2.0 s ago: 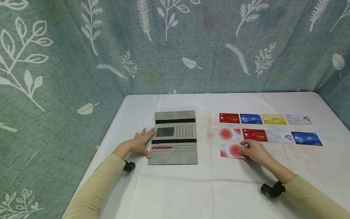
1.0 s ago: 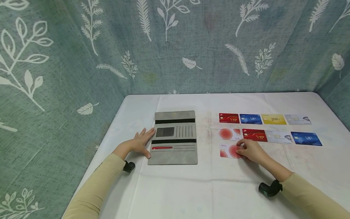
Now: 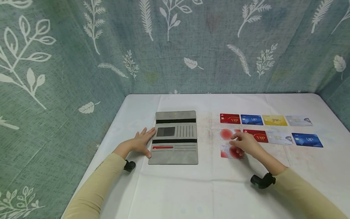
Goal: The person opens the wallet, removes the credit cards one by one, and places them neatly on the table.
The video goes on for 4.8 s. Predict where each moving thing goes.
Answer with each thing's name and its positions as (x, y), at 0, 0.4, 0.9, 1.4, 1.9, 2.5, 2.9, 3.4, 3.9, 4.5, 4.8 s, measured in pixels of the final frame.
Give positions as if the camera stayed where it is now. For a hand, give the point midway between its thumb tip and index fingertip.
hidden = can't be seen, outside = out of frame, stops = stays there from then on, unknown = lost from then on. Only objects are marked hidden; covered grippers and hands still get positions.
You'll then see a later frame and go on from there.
right hand: (223, 141) (207, 137) (185, 141) (171, 146) (166, 149) (166, 149) (166, 147) (165, 146) (165, 148) (164, 143) (165, 143)

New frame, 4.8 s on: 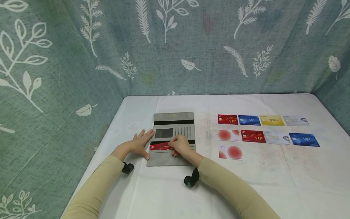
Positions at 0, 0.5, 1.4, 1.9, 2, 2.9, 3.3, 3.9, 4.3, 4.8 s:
red VIP card: (161, 147) (161, 146) (161, 145) (161, 144) (161, 144) (162, 142) (167, 139) (185, 137) (201, 137) (226, 138)
right hand: (163, 145) (162, 144) (162, 142) (161, 142) (162, 141) (162, 138) (168, 135) (186, 134) (203, 134) (229, 135)

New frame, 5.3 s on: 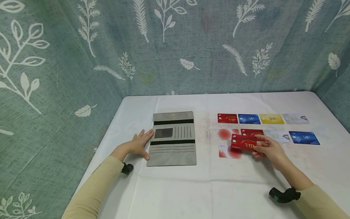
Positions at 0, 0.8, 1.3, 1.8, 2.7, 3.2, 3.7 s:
red VIP card: (244, 143) (257, 151) (257, 152) (258, 152) (257, 152) (257, 153) hidden
right hand: (246, 140) (261, 148) (259, 149) (258, 150) (257, 153) (256, 153) unknown

